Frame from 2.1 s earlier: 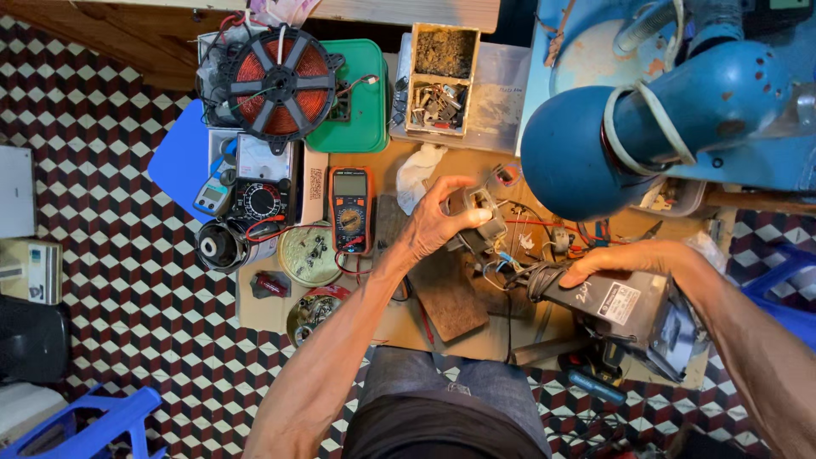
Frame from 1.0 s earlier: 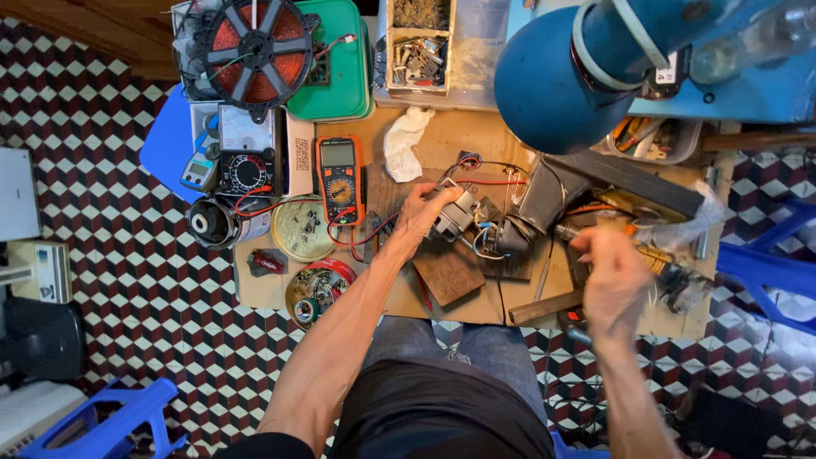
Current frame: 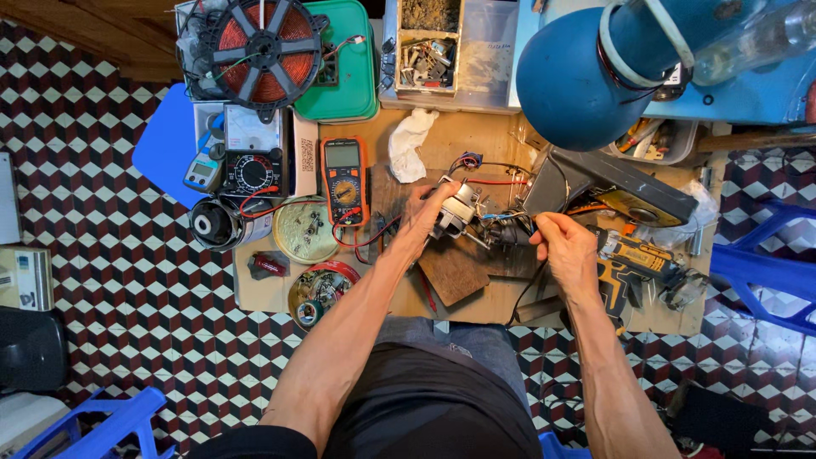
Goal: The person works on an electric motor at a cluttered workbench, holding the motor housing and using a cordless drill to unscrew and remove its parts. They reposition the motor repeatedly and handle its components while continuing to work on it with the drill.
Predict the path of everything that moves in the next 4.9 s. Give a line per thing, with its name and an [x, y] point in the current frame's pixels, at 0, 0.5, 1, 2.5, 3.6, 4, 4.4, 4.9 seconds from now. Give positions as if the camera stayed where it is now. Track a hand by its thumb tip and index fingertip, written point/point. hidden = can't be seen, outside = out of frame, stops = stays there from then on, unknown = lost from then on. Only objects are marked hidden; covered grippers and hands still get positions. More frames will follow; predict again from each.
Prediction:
electric fan motor: [458, 210] [464, 207] [465, 206] [486, 175] [488, 182] [486, 186] [488, 197] [486, 197]
left hand: [452, 187]/[437, 189] [464, 184]/[443, 187] [464, 185]/[441, 187] [490, 152]/[458, 154] [483, 157]/[473, 170] [480, 157]/[483, 169] [481, 168]/[487, 182] [480, 167]/[484, 182]
right hand: [541, 219]/[532, 219] [555, 207]/[549, 205] [533, 230]/[551, 229] [535, 213]/[529, 212] [529, 201]/[523, 201] [563, 215]/[539, 214] [550, 226]/[544, 221] [538, 220]/[533, 215]

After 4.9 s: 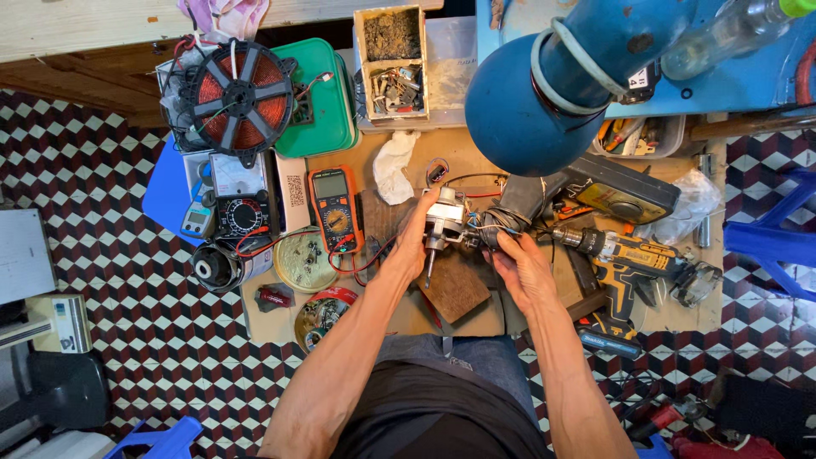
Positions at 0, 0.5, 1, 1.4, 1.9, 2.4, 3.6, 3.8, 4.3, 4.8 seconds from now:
electric fan motor: [445, 218] [444, 225] [448, 246] [432, 266] [425, 281] [419, 283] [428, 270] [428, 273] [426, 269] [429, 291]
dark gray fan stand with control panel: [580, 189] [576, 192] [589, 200] [569, 216] [574, 218] [556, 224] [562, 222] [568, 219] [563, 225] [568, 221]
left hand: [433, 190]/[445, 202] [421, 206]/[444, 214] [417, 235]/[421, 220] [399, 263]/[403, 234] [394, 279]/[397, 251] [396, 288]/[402, 236] [413, 263]/[409, 223] [412, 270]/[410, 225] [407, 270]/[394, 239] [412, 290]/[424, 268]
right hand: [503, 236]/[501, 230] [509, 242]/[506, 236] [522, 262]/[515, 251] [509, 280]/[502, 271] [509, 288]/[504, 280] [503, 287]/[500, 282] [495, 288]/[495, 262] [495, 287]/[493, 259] [492, 289]/[492, 260] [504, 287]/[499, 266]

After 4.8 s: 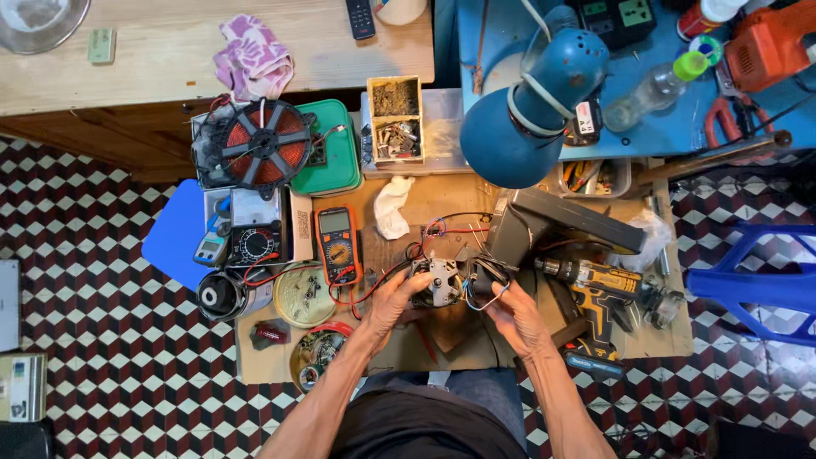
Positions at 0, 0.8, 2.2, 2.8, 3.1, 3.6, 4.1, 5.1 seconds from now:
electric fan motor: [436, 282] [445, 270] [445, 270] [439, 269] [437, 260] [427, 262] stops
dark gray fan stand with control panel: [548, 227] [529, 222] [527, 244] [514, 237] [487, 221] [478, 228] [491, 222] [486, 222]
black round motor part with shaft: [218, 295] [218, 295] [218, 295] [218, 295] [209, 277] [215, 280] [212, 305] [253, 282]
purple cylindrical can of parts: [255, 292] [255, 292] [255, 292] [255, 292] [251, 295] [245, 300] [238, 307] [276, 285]
left hand: [423, 277]/[430, 267] [432, 266]/[438, 264] [433, 266]/[438, 251] [329, 298]/[327, 295] [243, 282]/[174, 273] [238, 289]/[183, 269] [235, 311]/[175, 294] [280, 288]/[225, 275]
right hand: [499, 288]/[493, 271] [505, 267]/[502, 270] [440, 308]/[445, 235] [443, 300]/[436, 234] [436, 288]/[432, 224] [425, 288]/[417, 234] [432, 294]/[432, 233] [427, 296]/[424, 234]

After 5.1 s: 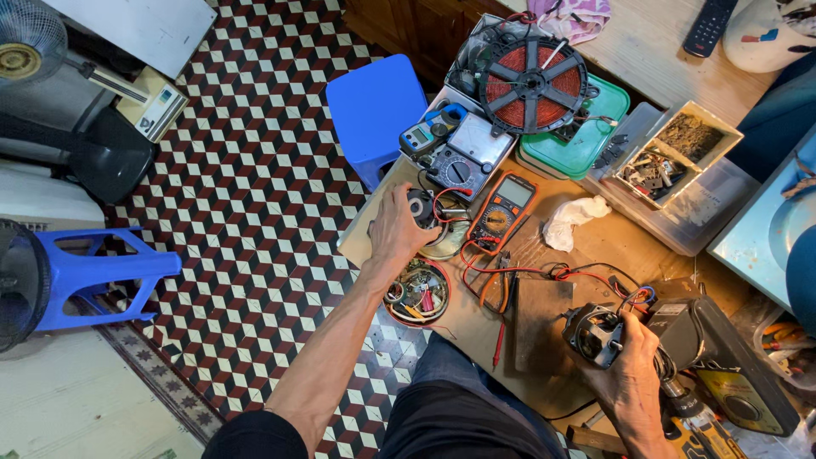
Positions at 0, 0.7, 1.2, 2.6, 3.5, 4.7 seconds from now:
electric fan motor: [595, 335] [594, 332] [594, 335] [593, 333] [614, 353] [607, 359]
dark gray fan stand with control panel: [714, 357] [702, 359] [698, 358] [699, 356] [765, 377] [762, 381]
black round motor part with shaft: [418, 208] [363, 232] [418, 294] stops
purple cylindrical can of parts: [435, 226] [418, 222] [418, 222] [405, 220] [636, 263] [538, 313]
left hand: [440, 233]/[407, 186] [388, 248]/[353, 203] [435, 311]/[409, 272] [425, 241]/[378, 202] [629, 298]/[631, 224] [547, 346]/[517, 279]
right hand: [569, 355]/[627, 309] [567, 354]/[623, 305] [568, 358]/[623, 309] [567, 355]/[623, 305] [590, 375]/[640, 333] [588, 385]/[627, 336]

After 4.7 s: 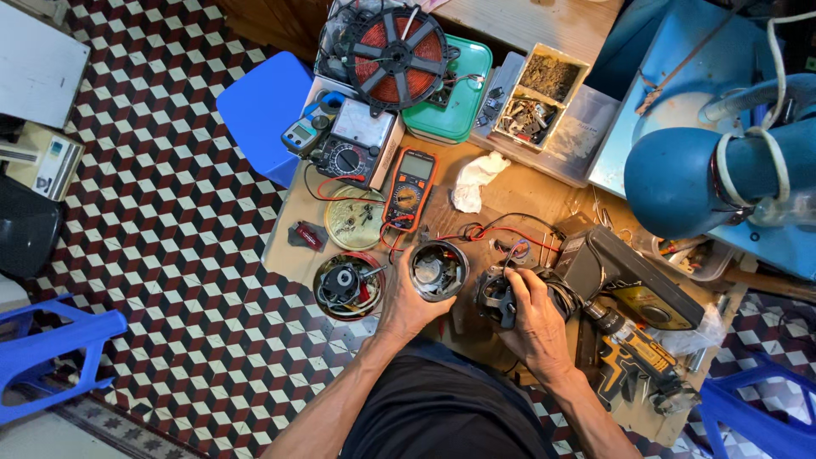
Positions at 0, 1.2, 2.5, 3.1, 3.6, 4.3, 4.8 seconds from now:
electric fan motor: [501, 295] [559, 338] [595, 302] [564, 288] [521, 262] [523, 265] [517, 250]
dark gray fan stand with control panel: [618, 277] [643, 290] [671, 285] [657, 284] [634, 276] [635, 279] [628, 273]
purple cylindrical can of parts: [437, 270] [473, 257] [486, 296] [509, 263] [493, 264] hidden hidden
left hand: [453, 298]/[411, 244] [486, 286]/[455, 229] [487, 319]/[489, 259] [511, 289]/[506, 228] [519, 292]/[523, 237] [495, 292]/[512, 232] [517, 272]/[486, 224]
right hand: [494, 322]/[510, 269] [543, 355]/[592, 315] [566, 318]/[641, 280] [546, 310]/[593, 256] [515, 291]/[557, 230] [515, 290]/[556, 235] [499, 275]/[543, 220]

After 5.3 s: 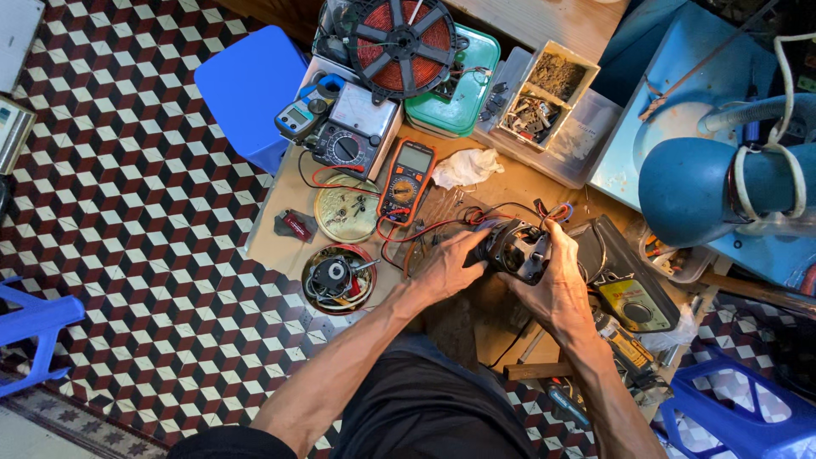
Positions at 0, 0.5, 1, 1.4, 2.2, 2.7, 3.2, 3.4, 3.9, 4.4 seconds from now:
small metal screw: hidden hidden hidden hidden hidden hidden [381, 237] [480, 298] [529, 313] [492, 273]
left hand: [483, 266]/[485, 228] [490, 250]/[484, 237] [506, 253]/[492, 237] [503, 256]/[493, 240] [351, 204]/[338, 190] [356, 213]/[345, 207] [378, 244]/[369, 236] [476, 302]/[469, 288] [525, 320]/[522, 311] [493, 281]/[485, 278]
right hand: [505, 277]/[551, 218] [500, 270]/[549, 220] [504, 268]/[548, 223] [507, 274]/[553, 224] [494, 272]/[548, 218] [493, 263]/[549, 215] [555, 281]/[581, 266] [516, 310]/[515, 291] [538, 325]/[536, 307] [579, 273]/[584, 269]

